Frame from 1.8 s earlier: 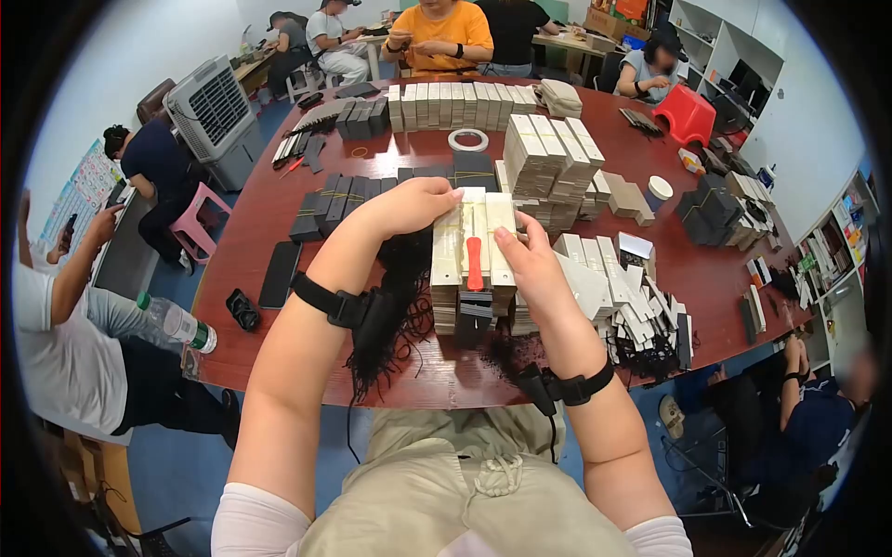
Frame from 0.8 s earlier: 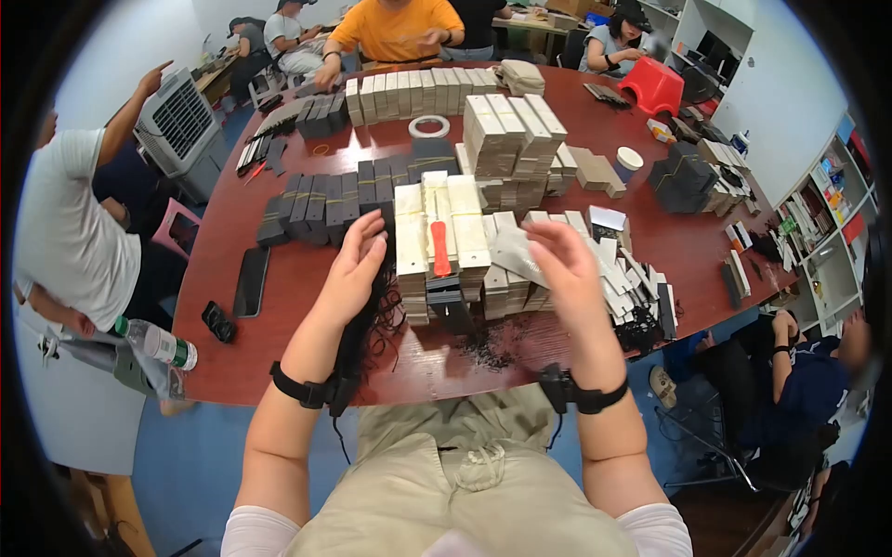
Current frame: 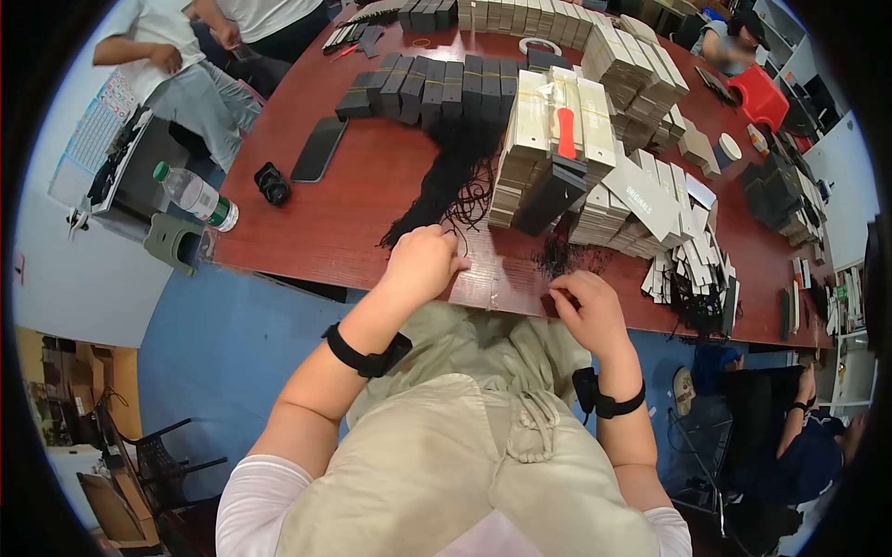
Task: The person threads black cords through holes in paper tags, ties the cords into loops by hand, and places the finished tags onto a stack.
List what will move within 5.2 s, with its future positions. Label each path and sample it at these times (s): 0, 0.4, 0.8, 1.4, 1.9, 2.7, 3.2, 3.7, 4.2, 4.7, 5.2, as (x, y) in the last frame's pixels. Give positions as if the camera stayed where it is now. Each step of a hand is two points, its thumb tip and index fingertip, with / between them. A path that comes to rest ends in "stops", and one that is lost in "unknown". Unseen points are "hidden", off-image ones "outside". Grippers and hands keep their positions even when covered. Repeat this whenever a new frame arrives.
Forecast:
black cord: hidden (490, 280) (498, 263) (467, 320) (520, 302) (527, 293) (524, 293) (522, 286) (515, 286) stops
left hand: (463, 260)/(451, 252) (471, 274)/(464, 267) (506, 282)/(509, 286) (458, 215)/(472, 228) (512, 307)/(506, 311) (520, 298)/(519, 299) (515, 297)/(512, 298) (514, 290)/(513, 294) (508, 287)/(511, 286) stops
right hand: (559, 296)/(559, 289) (517, 294)/(518, 285) (512, 292)/(514, 279) (505, 375)/(505, 373) (533, 300)/(532, 273) (535, 295)/(535, 293) (593, 298)/(601, 290) (598, 275)/(605, 274) (531, 289)/(536, 276) stops

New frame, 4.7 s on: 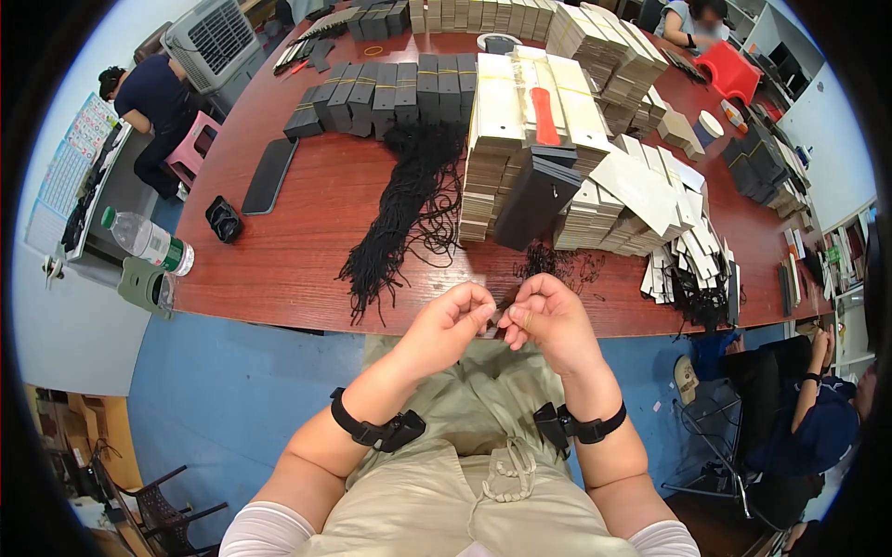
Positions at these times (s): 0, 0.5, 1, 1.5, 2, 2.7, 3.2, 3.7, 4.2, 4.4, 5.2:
black cord: (498, 312) (496, 311) (498, 300) (504, 312) (514, 330) (515, 324) (517, 320) (509, 304) (514, 302) (517, 301) (518, 311)
left hand: (491, 312)/(494, 310) (490, 309)/(493, 310) (494, 307)/(495, 306) (494, 319)/(498, 320) (502, 333)/(503, 332) (479, 316)/(480, 303) (492, 339)/(498, 332) (482, 318)/(483, 314) (487, 328)/(486, 315) (484, 316)/(497, 298) (493, 317)/(497, 318)
right hand: (515, 309)/(519, 299) (511, 310)/(517, 301) (505, 306)/(500, 299) (507, 318)/(502, 307) (531, 327)/(526, 324) (501, 344)/(505, 335) (505, 344)/(516, 333) (506, 319)/(510, 313) (512, 314)/(522, 311) (512, 316)/(527, 312) (509, 327)/(522, 324)

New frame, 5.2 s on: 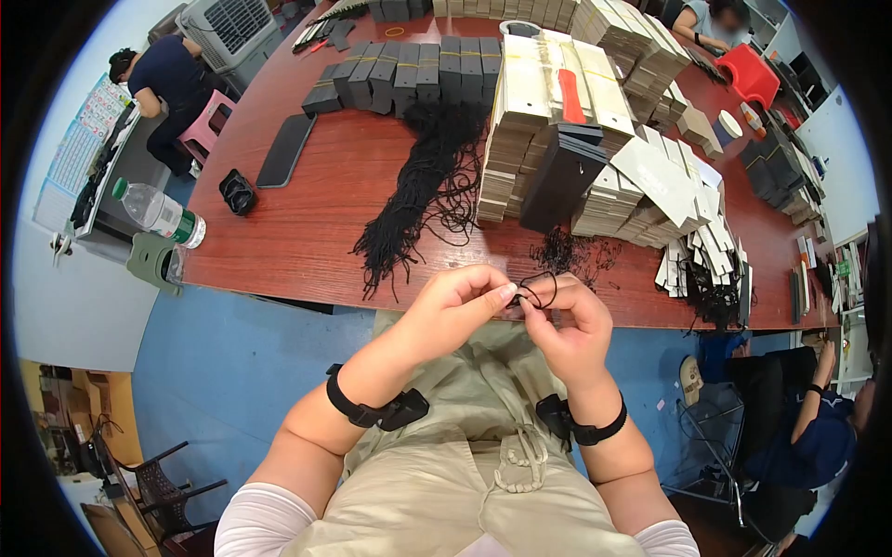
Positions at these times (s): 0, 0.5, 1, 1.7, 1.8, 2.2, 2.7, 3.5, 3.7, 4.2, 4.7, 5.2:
black cord: (535, 291) (531, 277) (517, 321) (524, 306) (523, 309) (524, 313) (513, 305) (541, 317) (513, 281) (538, 247) (578, 184) (524, 205)
grey-beige paper tag: (654, 178) (654, 178) (654, 178) (654, 178) (654, 178) (654, 178) (654, 178) (657, 169) (673, 168) (581, 206) (573, 204) (567, 193)
left hand: (510, 295)/(514, 297) (505, 285)/(508, 288) (504, 301)/(505, 300) (507, 306)/(507, 309) (502, 307)/(504, 310) (505, 308)/(504, 322) (480, 291)/(467, 315) (529, 309)/(533, 331) (518, 290)/(524, 310) (542, 257)/(533, 294) (556, 184)/(549, 217) (520, 222)/(511, 236)
right hand: (526, 307)/(539, 305) (557, 283)/(555, 278) (536, 309)/(528, 304) (527, 313)/(523, 307) (527, 315)/(521, 308) (526, 320)/(521, 309) (553, 315)/(553, 310) (667, 207)/(687, 186) (686, 204)/(709, 190) (582, 242)/(607, 212) (556, 244)/(592, 212) (541, 187)/(596, 174)

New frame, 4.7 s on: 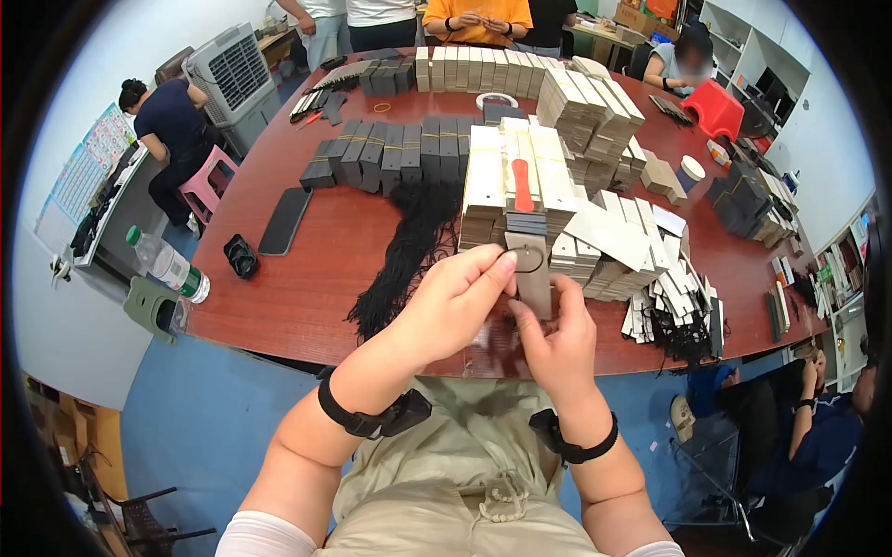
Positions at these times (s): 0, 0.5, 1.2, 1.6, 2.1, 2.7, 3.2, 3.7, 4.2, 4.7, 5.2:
black cord: (527, 260) (487, 280) (488, 283) (501, 290) (480, 310) (511, 297) (478, 322) (494, 335) (501, 332) (498, 345) (501, 348)
grey-beige paper tag: (530, 274) (523, 267) (534, 281) (531, 283) (497, 311) (491, 306) (489, 331) (456, 360) (461, 352) (454, 350) (452, 326)
black paper tag: hidden (509, 246) (497, 267) (500, 268) (497, 315) hidden hidden hidden hidden hidden hidden
left hand: (508, 263)/(506, 289) (483, 294)/(478, 306) (495, 311)/(488, 298) (510, 331)/(504, 324) (477, 317)/(474, 329) (479, 317)/(491, 327) (456, 329)/(464, 317) (476, 343)/(489, 325) (482, 375)/(492, 333) (475, 372)/(478, 331) (482, 356)/(491, 325)
right hand: (516, 310)/(546, 280) (500, 264)/(544, 249) (516, 293)/(541, 288) (508, 300)/(531, 289) (526, 327)/(526, 312) (536, 262)/(523, 278) (567, 310)/(551, 281) (492, 346)/(476, 323) (490, 335)/(484, 332) (526, 328)/(521, 323) (514, 356)/(520, 360)

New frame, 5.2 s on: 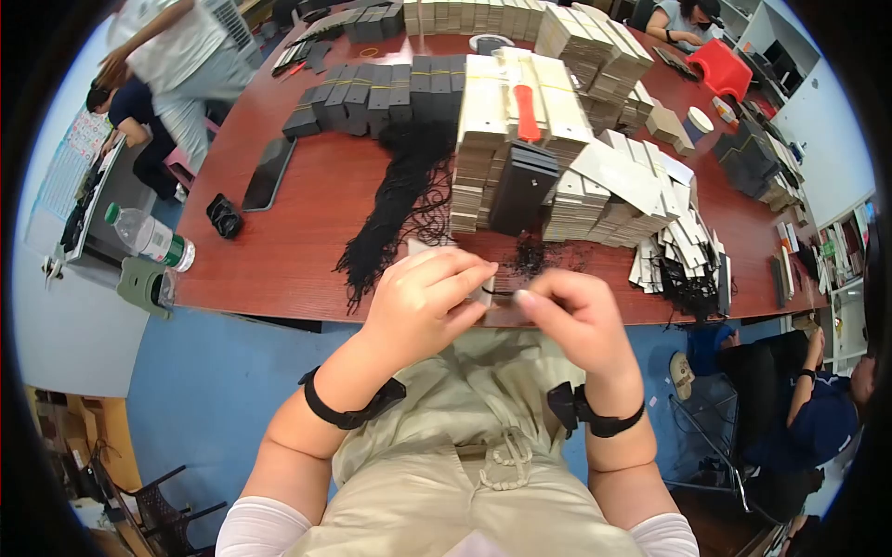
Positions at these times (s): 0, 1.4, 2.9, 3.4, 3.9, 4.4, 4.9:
black cord: hidden hidden (379, 291) (372, 257) (498, 285) (485, 303) (489, 307)
left hand: (483, 304)/(493, 268) (492, 310)/(492, 303) (358, 311)/(367, 318) (365, 264)/(376, 271) (500, 306)/(505, 305) (494, 308)/(494, 309) (497, 313)/(499, 310)
right hand: (520, 303)/(526, 307) (493, 320)/(489, 270) (557, 273)/(555, 264) (602, 273)/(599, 263) (496, 321)/(514, 281) (516, 308)/(519, 301) (519, 305)/(521, 300)

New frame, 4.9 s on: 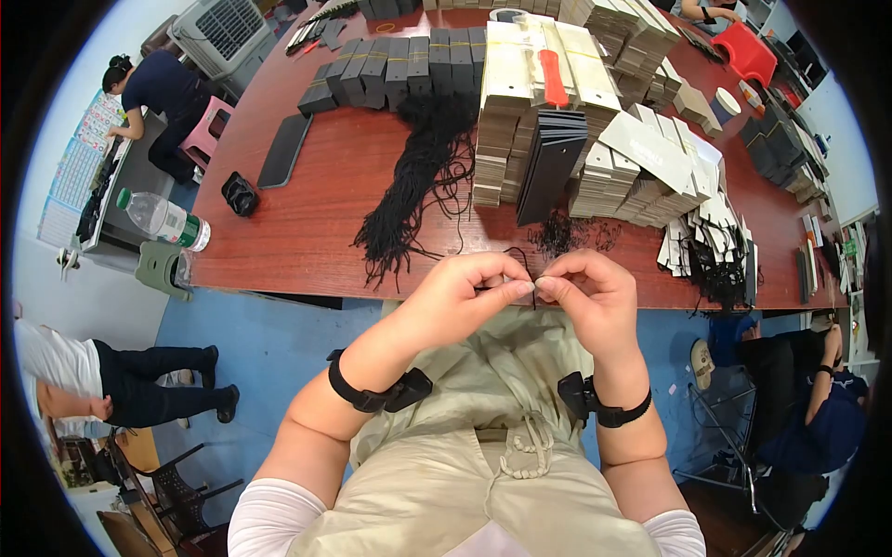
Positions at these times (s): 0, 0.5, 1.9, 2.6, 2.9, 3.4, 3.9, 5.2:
black cord: (513, 284) (487, 276) (511, 262) (512, 278) (512, 284) (515, 298) (518, 266) (533, 264)
left hand: (521, 291)/(524, 288) (505, 277)/(502, 277) (505, 271)/(508, 271) (509, 288)/(514, 289) (509, 292)/(514, 293) (502, 295)/(495, 299) (511, 242)/(509, 231) (504, 287)/(510, 276)
right hand: (545, 283)/(548, 277) (571, 274)/(571, 268) (519, 271)/(519, 254) (516, 284)/(509, 268) (515, 290)/(509, 277) (541, 298)/(538, 290) (519, 291)/(522, 282) (532, 280)/(546, 275)

